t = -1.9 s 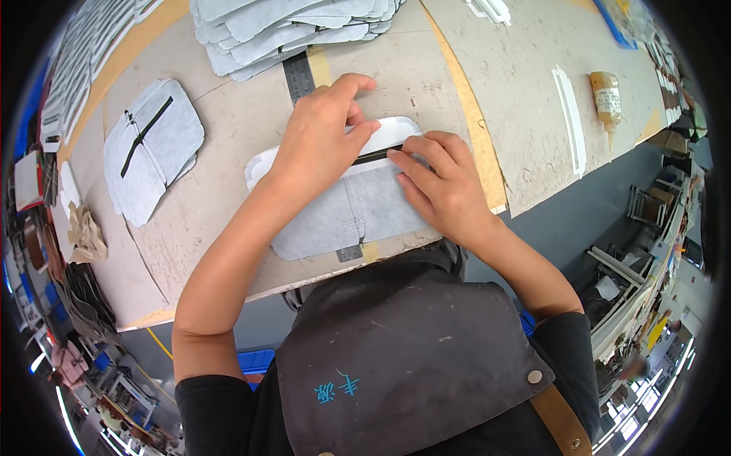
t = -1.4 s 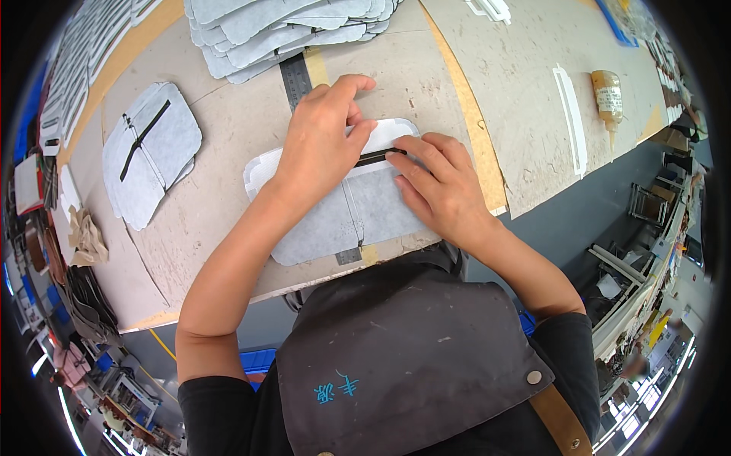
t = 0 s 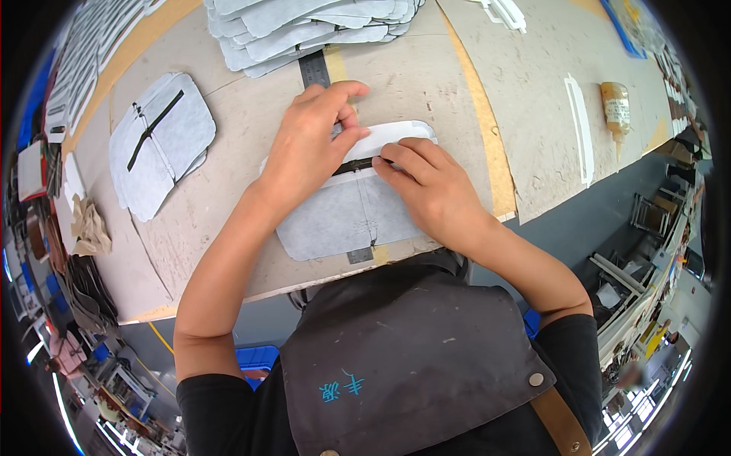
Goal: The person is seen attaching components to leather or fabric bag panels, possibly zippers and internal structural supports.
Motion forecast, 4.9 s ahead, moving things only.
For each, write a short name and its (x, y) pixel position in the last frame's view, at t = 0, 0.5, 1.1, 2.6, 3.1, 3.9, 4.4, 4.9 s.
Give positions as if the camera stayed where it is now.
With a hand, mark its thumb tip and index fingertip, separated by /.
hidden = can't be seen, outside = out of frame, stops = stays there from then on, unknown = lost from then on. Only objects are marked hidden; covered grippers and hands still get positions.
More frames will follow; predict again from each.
grey bag panel with black slit: (360, 194) (359, 192) (357, 194) (361, 192) (362, 191) (364, 205) (364, 209) (415, 218)
left hand: (359, 131)/(365, 95) (360, 130)/(368, 93) (323, 142)/(331, 109) (281, 238)/(280, 187) (279, 224)/(272, 183) (381, 146)/(373, 146) (385, 158)/(380, 149) (402, 198)/(409, 193)
right hand: (400, 187)/(385, 162) (382, 184)/(359, 167) (379, 184)/(352, 167) (429, 201)/(418, 145) (438, 200)/(427, 159) (427, 167)/(418, 137) (427, 181)/(419, 145) (428, 180)/(423, 145)

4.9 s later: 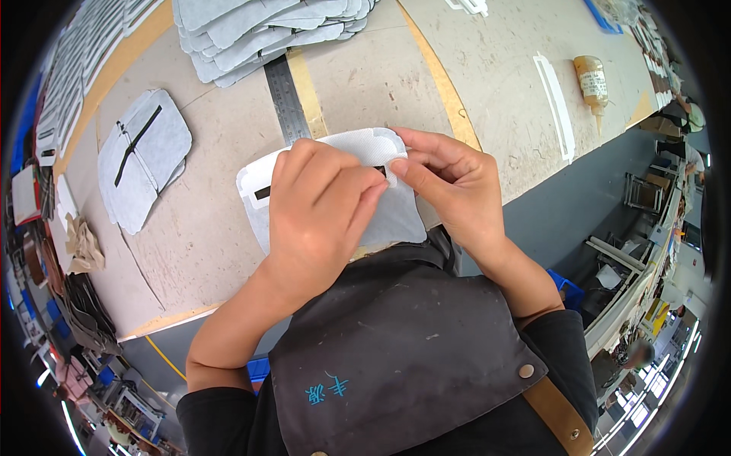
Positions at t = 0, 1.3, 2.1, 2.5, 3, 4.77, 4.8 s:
grey bag panel with black slit: (383, 205) (368, 191) (369, 194) (370, 198) (336, 193) stops
left hand: (368, 187)/(371, 180) (355, 164)/(367, 148) (356, 174)/(378, 153) (361, 171)/(374, 146) (259, 207)/(272, 182) (310, 206)/(310, 182) (312, 207)/(315, 184)
right hand: (393, 167)/(386, 133) (399, 141)/(396, 115) (398, 151)/(395, 135) (415, 176)/(401, 148) (413, 180)/(401, 146) (369, 196)/(340, 174) (368, 199)/(340, 180)

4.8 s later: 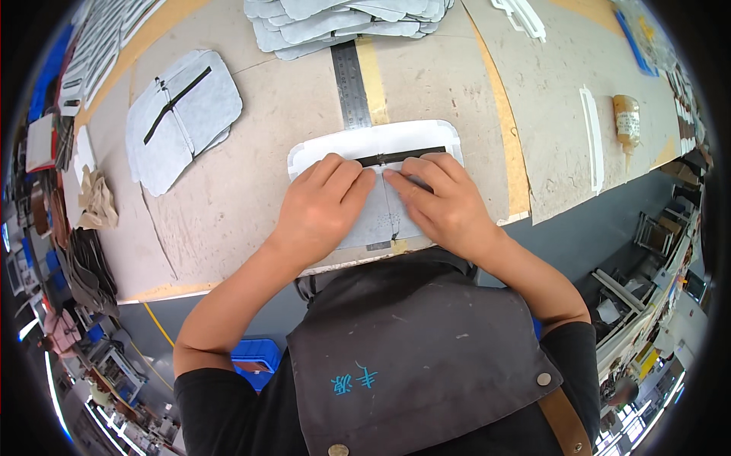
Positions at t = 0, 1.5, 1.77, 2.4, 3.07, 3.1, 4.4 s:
grey bag panel with black slit: (380, 186) (374, 142) outside outside stops
grey bag panel with black slit: (183, 117) (183, 117) (176, 121) (361, 149) (382, 163) (383, 166) (373, 191)
left hand: (358, 196)/(366, 174) (264, 126)/(254, 118) (238, 111)/(230, 108) (362, 160)/(354, 120) (290, 139)/(286, 162) (287, 140)/(284, 163) (301, 169)/(283, 180)
right hand: (414, 197)/(392, 174) (441, 101)/(440, 94) outside (398, 95)/(381, 106) (457, 114)/(474, 150) (458, 115)/(476, 152) unknown

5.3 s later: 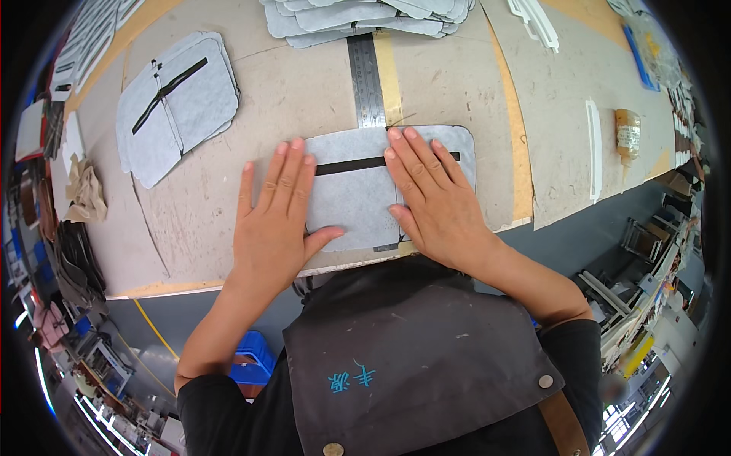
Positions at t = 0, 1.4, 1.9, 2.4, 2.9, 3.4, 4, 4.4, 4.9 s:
white slotted reinforcement strip: (594, 149) (594, 148) (588, 138) (591, 136) (600, 125) (525, 132) (393, 151) (388, 147) (387, 146)
left hand: (338, 234)/(318, 158) (572, 210)/(590, 192) (581, 194)/(585, 175) (581, 187)/(587, 186) (603, 137)/(600, 131) (499, 120)/(482, 119) (305, 150)/(300, 159) stops

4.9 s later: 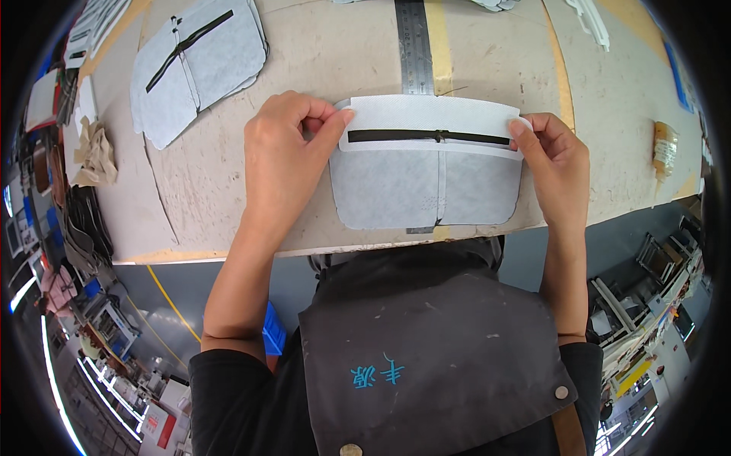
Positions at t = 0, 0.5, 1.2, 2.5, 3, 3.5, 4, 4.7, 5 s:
left hand: (342, 118)/(327, 121) (344, 117)/(328, 122) (345, 118)/(331, 125) (342, 119)/(328, 122) (341, 119)/(327, 122) (342, 121)/(328, 122) (332, 128)/(328, 122) (330, 128)/(328, 122) (326, 133)/(321, 117)
right hand: (510, 123)/(511, 129) (509, 119)/(510, 127) (507, 120)/(510, 126) (514, 126)/(521, 131) (512, 125)/(523, 129) (511, 127)/(522, 131) (511, 131)/(522, 131) (514, 129)/(522, 123) (515, 139)/(528, 119)

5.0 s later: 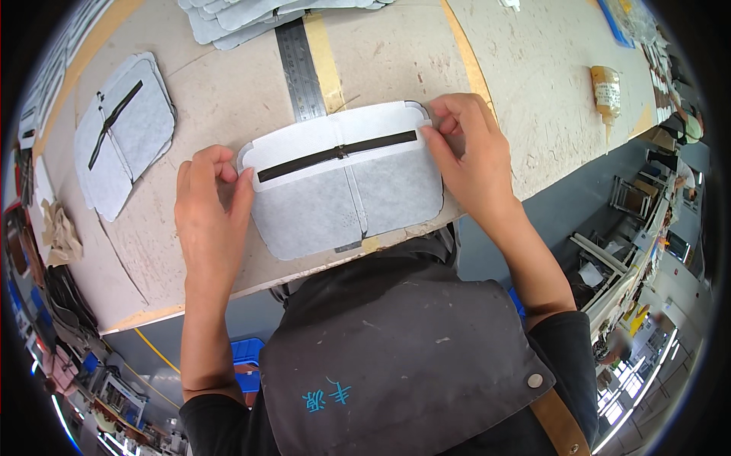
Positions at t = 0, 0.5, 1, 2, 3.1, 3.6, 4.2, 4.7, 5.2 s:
grey bag panel with black slit: (346, 186) (346, 184) (346, 186) (347, 184) (213, 263) (272, 198) (273, 192) (278, 197) (274, 289)
white slotted reinforcement strip: (336, 135) (337, 133) (335, 134) (332, 135) hidden hidden hidden hidden (236, 258)
left hand: (242, 177)/(232, 164) (248, 199)/(243, 193) (250, 199)/(246, 192) (252, 200)/(248, 180) (127, 310)/(128, 300) (211, 243)/(204, 231) (273, 235)/(269, 220) (291, 228)/(288, 210) (237, 338)/(104, 275)
right hand: (429, 131)/(435, 107) (434, 143)/(433, 131) (435, 142)/(434, 130) (434, 143)/(437, 124) (292, 204)/(255, 131) (351, 158)/(324, 131) (333, 139)/(316, 92) (335, 139)/(316, 93) (483, 89)/(492, 13)

